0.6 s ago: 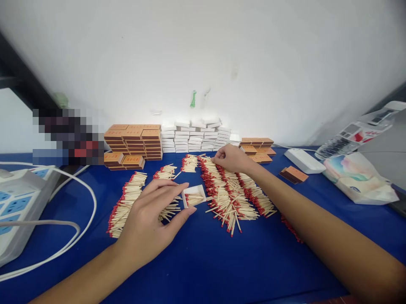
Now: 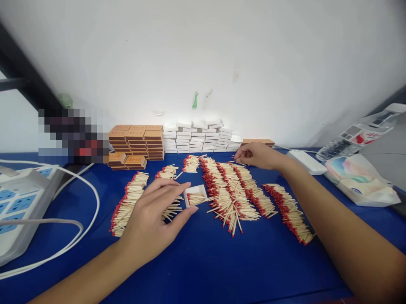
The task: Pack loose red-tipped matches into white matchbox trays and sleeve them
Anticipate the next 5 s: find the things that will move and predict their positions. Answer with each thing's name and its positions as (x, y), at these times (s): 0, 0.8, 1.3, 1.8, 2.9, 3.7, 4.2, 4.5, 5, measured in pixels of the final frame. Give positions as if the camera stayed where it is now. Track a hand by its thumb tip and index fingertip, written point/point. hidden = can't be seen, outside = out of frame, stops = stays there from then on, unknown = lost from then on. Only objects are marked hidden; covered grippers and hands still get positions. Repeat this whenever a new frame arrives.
red-tipped match: hidden (236, 158) (204, 172) hidden hidden hidden hidden hidden hidden
red-tipped match: hidden hidden hidden hidden (232, 160) (191, 195) (194, 196) (193, 193) hidden
right hand: (236, 162)/(237, 162) (239, 158)/(240, 161) (209, 170)/(212, 174) (220, 155)/(221, 159) (233, 159)/(233, 159) (204, 190)/(199, 193) (200, 189)/(204, 195) (200, 189)/(202, 193) (206, 154)/(205, 156)

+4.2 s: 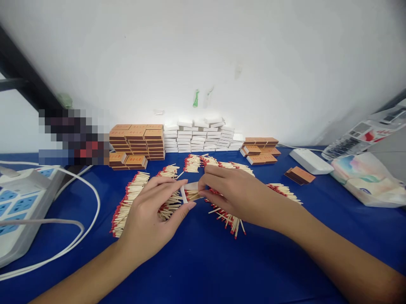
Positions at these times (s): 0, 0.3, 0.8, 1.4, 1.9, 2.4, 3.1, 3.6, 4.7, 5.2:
red-tipped match: hidden hidden (206, 155) (210, 153) (194, 193) hidden hidden hidden hidden hidden
left hand: (191, 201)/(190, 184) (192, 200)/(190, 183) (192, 204)/(191, 184) (193, 205)/(191, 184) (192, 202)/(191, 183) (192, 203)/(190, 184) (193, 204)/(192, 185) (194, 207)/(195, 187) stops
right hand: (202, 189)/(206, 195) (202, 189)/(203, 193) (208, 153)/(207, 155) (215, 154)/(216, 156) (202, 190)/(205, 192) (216, 159)/(222, 164) (217, 161)/(223, 164) (217, 162)/(225, 166) (220, 159)/(222, 162) (221, 159)/(228, 161)

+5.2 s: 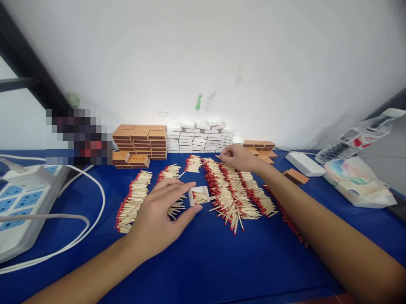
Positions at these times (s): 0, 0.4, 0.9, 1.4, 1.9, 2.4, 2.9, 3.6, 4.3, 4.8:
pinch of red-tipped matches: (219, 157) (220, 161) (221, 166) (226, 165) (226, 165) (226, 167) (214, 171) (197, 189) hidden hidden

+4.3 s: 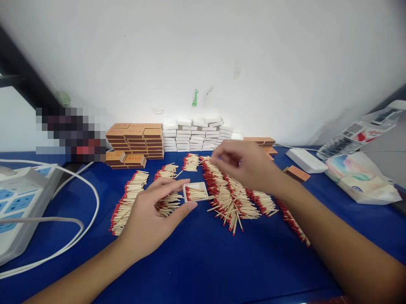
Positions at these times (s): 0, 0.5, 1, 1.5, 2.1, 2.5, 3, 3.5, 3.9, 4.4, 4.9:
pinch of red-tipped matches: hidden (238, 157) (229, 159) (227, 159) (194, 191) (194, 191) (195, 191) hidden hidden hidden hidden
right hand: (214, 161)/(218, 166) (241, 158)/(244, 161) (232, 159)/(235, 162) (227, 159)/(237, 163) (197, 189)/(202, 192) (199, 188)/(202, 191) (198, 191)/(201, 195) (238, 151)/(240, 155) (239, 160)/(238, 163) stops

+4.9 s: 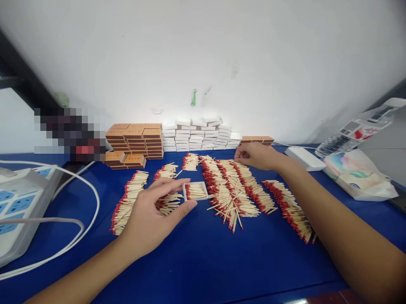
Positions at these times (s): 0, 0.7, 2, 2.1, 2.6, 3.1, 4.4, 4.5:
pinch of red-tipped matches: (235, 160) (234, 160) (233, 160) (232, 160) (231, 157) (193, 185) hidden hidden
right hand: (239, 160)/(239, 163) (238, 159)/(238, 162) (237, 158)/(236, 162) (236, 158)/(236, 161) (232, 155)/(236, 159) (196, 185)/(200, 188) (240, 159)/(239, 162) (240, 158)/(239, 163)

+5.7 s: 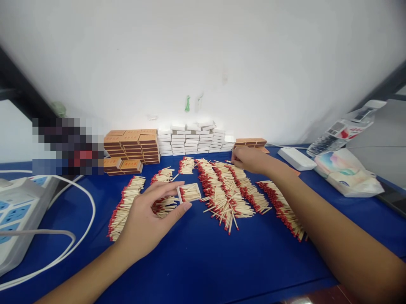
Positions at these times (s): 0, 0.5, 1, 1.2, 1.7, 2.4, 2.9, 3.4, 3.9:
pinch of red-tipped matches: (230, 162) (226, 158) (228, 156) (222, 159) (220, 157) (221, 157) (191, 191) (190, 194) (190, 195)
right hand: (236, 161)/(237, 166) (232, 157)/(235, 162) (233, 158)/(236, 163) (228, 160)/(230, 164) (224, 156)/(226, 161) (221, 156)/(227, 163) (192, 191)/(198, 194) (192, 194)/(195, 197) (192, 191)/(194, 193)

